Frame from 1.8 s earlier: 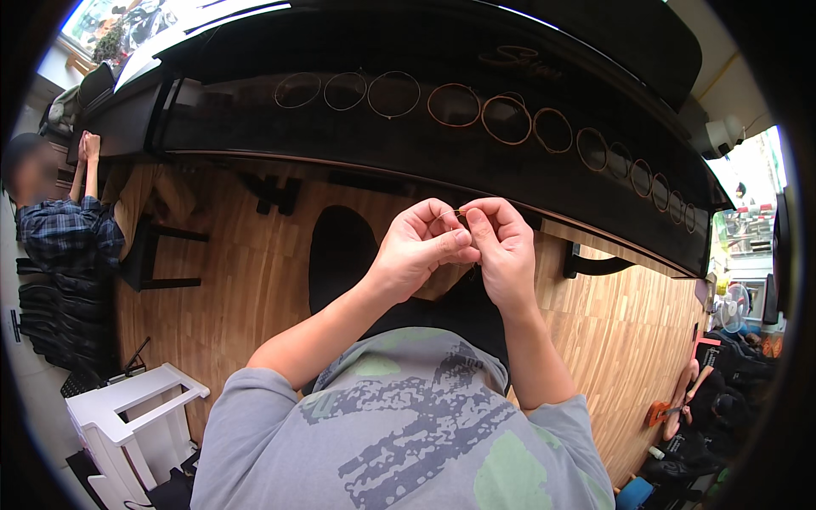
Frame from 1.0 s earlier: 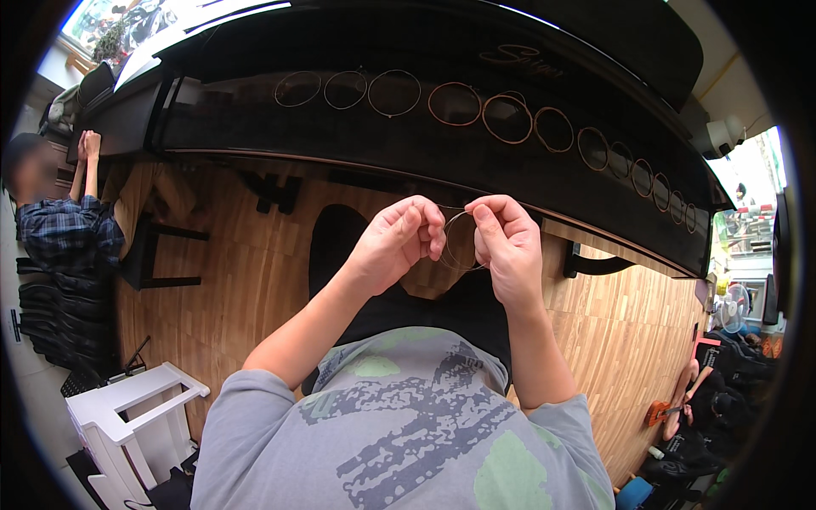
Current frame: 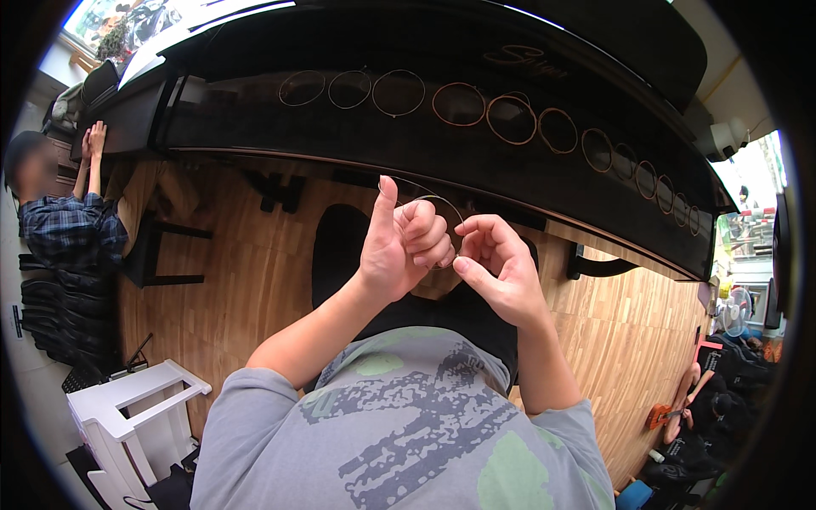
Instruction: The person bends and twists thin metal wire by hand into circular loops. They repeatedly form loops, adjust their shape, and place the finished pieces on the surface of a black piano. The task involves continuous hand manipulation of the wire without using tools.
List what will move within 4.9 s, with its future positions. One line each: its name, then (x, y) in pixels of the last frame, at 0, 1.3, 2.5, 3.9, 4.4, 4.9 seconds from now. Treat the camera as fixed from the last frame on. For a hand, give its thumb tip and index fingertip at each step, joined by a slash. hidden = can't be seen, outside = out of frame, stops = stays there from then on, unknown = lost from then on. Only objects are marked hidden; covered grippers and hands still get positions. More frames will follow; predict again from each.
thin silver wire coil: (433, 227) (435, 242) (426, 244) (424, 208) (429, 217) (457, 222)
left hand: (376, 172)/(401, 237) (371, 172)/(396, 246) (400, 167)/(404, 237) (392, 159)/(392, 205) (407, 168)/(400, 212) (418, 175)/(430, 218)
right hand: (461, 255)/(456, 236) (515, 243)/(515, 247) (461, 270)/(451, 252) (464, 248)/(460, 236) (472, 253)/(463, 242) (483, 200)/(469, 226)

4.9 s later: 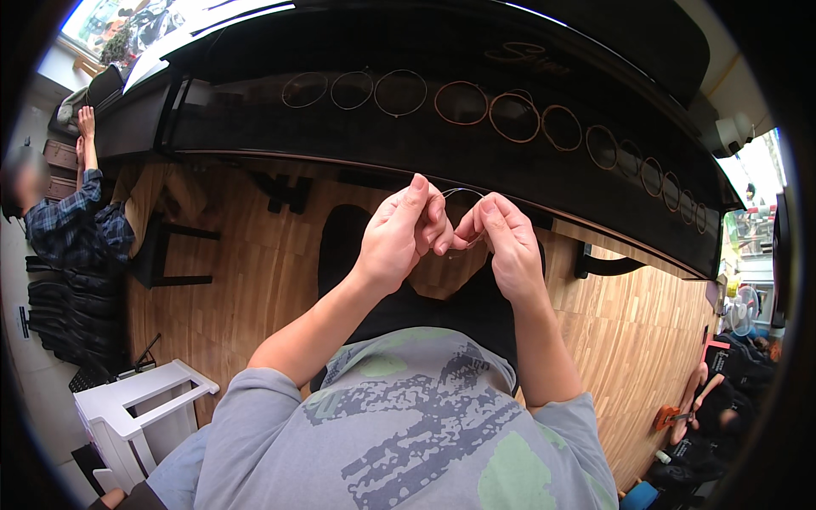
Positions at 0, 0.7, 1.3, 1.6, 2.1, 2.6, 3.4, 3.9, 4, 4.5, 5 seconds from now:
thin silver wire coil: (459, 221) (462, 222) (475, 232) (473, 233) (468, 230) (468, 217) (467, 223) (458, 226) (463, 224) (469, 225) (462, 225)
left hand: (419, 174)/(432, 217) (404, 174)/(434, 214) (390, 162)/(414, 200) (405, 176)/(420, 216) (373, 167)/(424, 211) (441, 229)/(444, 164) (434, 216)/(436, 183) (426, 196)/(430, 185) (429, 201)/(436, 191) (442, 209)/(452, 198) (437, 191)/(425, 226)
right hand: (485, 199)/(471, 225) (506, 195)/(507, 235) (503, 196)/(514, 234) (503, 193)/(511, 229) (497, 201)/(500, 227) (492, 202)/(484, 220) (495, 206)/(484, 217) (490, 202)/(482, 218) (500, 194)/(491, 211) (502, 194)/(499, 216) (492, 197)/(492, 219)

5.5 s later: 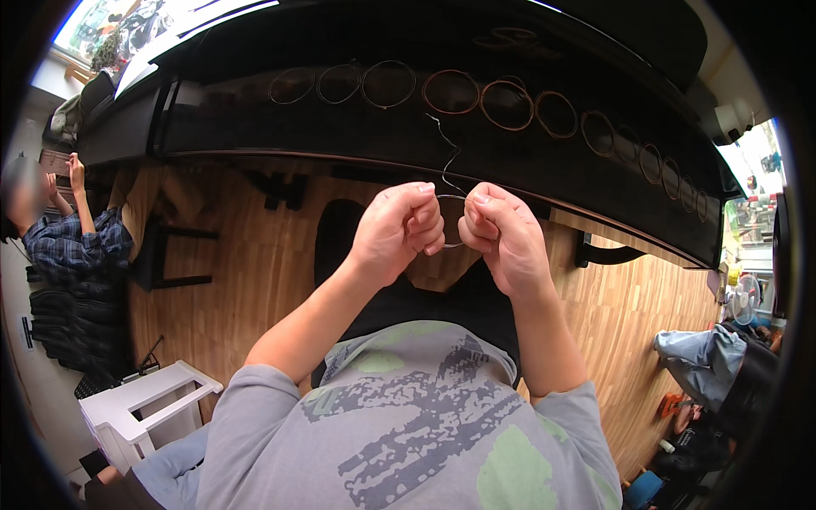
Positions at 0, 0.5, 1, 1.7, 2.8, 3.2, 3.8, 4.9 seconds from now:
thin silver wire coil: (451, 221) (459, 217) (459, 208) (521, 162) (513, 185) (505, 157) (502, 165) (500, 210)
left hand: (423, 182)/(407, 220) (440, 181)/(434, 215) (431, 171)/(425, 207) (461, 188)/(471, 181) (474, 173)/(490, 180) (464, 152)/(479, 154) (468, 171)/(480, 167) (506, 230)/(523, 179)
right hand: (481, 196)/(481, 217) (484, 191)/(475, 210) (494, 184)/(484, 208) (566, 158)/(560, 183) (555, 168)/(538, 185) (521, 201)/(515, 189) (530, 202)/(521, 189) (541, 218)/(517, 214)

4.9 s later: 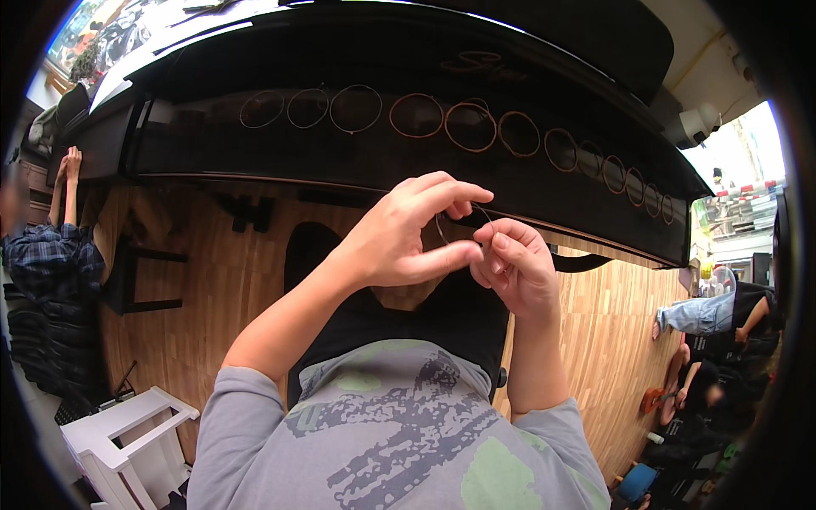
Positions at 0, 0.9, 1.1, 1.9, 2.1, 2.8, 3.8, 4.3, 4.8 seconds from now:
thin silver wire coil: (464, 229) (470, 243) (476, 239) (453, 240) (433, 246) (425, 260) (430, 226) (469, 243) (466, 232)
left hand: (470, 249)/(485, 199) (487, 208)/(477, 224) (489, 204)/(481, 222) (454, 206)/(451, 224) (429, 208)/(425, 230) (416, 221)/(412, 239) (422, 217)/(414, 236) (459, 213)/(473, 227) (452, 210)/(466, 205)
right hand: (504, 235)/(481, 232) (496, 259)/(485, 252) (505, 244)/(495, 241) (474, 244)/(462, 236) (456, 247)/(446, 244) (450, 248)/(441, 251) (442, 229)/(438, 242) (495, 222)/(490, 231) (499, 210)/(490, 218)

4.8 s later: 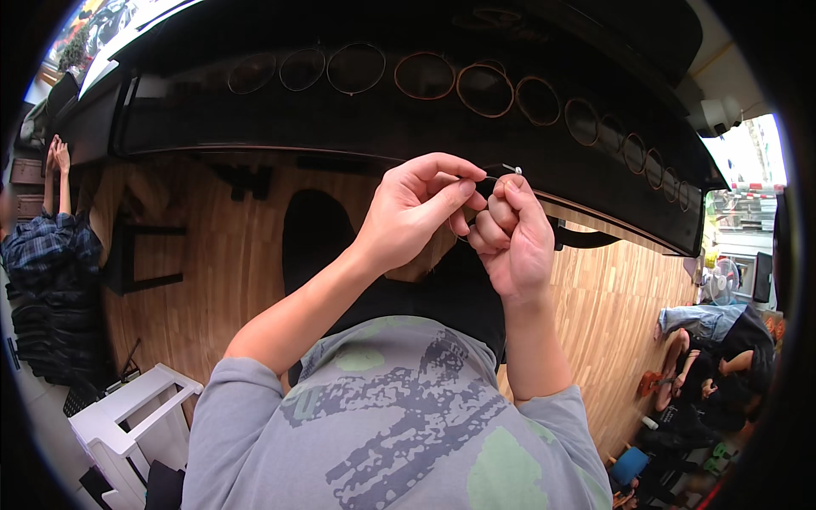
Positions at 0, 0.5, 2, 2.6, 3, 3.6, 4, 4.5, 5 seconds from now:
thin silver wire coil: (481, 208) (463, 205) (450, 213) (451, 210) (456, 204) (457, 205) (443, 203) (443, 216) (442, 218)
left hand: (467, 183)/(481, 178) (463, 192)/(467, 176) (447, 185)/(450, 203) (444, 172)/(442, 190) (454, 169)/(459, 188) (457, 183)/(458, 194) (457, 179)/(456, 177) (442, 187)/(436, 189) (439, 183)/(444, 201)
right hand: (517, 185)/(507, 193) (501, 187)/(491, 187) (477, 203)/(474, 199) (495, 191)/(473, 185) (494, 187)/(483, 193) (484, 192)/(489, 189) (457, 209)/(465, 194) (481, 197)/(464, 183) (472, 205)/(473, 191)

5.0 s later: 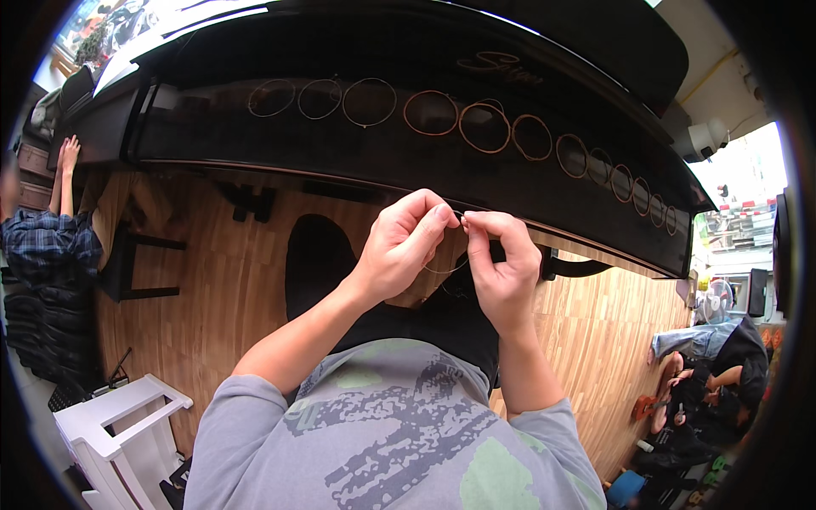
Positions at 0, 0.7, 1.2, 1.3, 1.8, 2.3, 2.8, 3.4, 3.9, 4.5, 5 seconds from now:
thin silver wire coil: (445, 241) (442, 245) (435, 217) (437, 216) (441, 228) (448, 252) (449, 249) (450, 261) (451, 265) (441, 258) (441, 266)
left hand: (444, 209)/(447, 226) (448, 207)/(451, 229) (420, 178)/(432, 193) (419, 183)/(431, 183) (431, 235)/(436, 228) (443, 226)/(449, 229) (446, 227)/(448, 232) (452, 233)/(454, 241) (453, 235)/(453, 246) (448, 248)/(445, 251) (451, 247)/(450, 247)
right hand: (472, 230)/(473, 217) (462, 235)/(451, 216) (450, 263)/(438, 255) (459, 253)/(446, 247) (465, 245)/(453, 234) (457, 246)/(465, 233) (464, 229)/(472, 234) (467, 235)/(465, 224) (457, 231)/(446, 230) (473, 255)/(463, 242) (459, 272)/(457, 269)

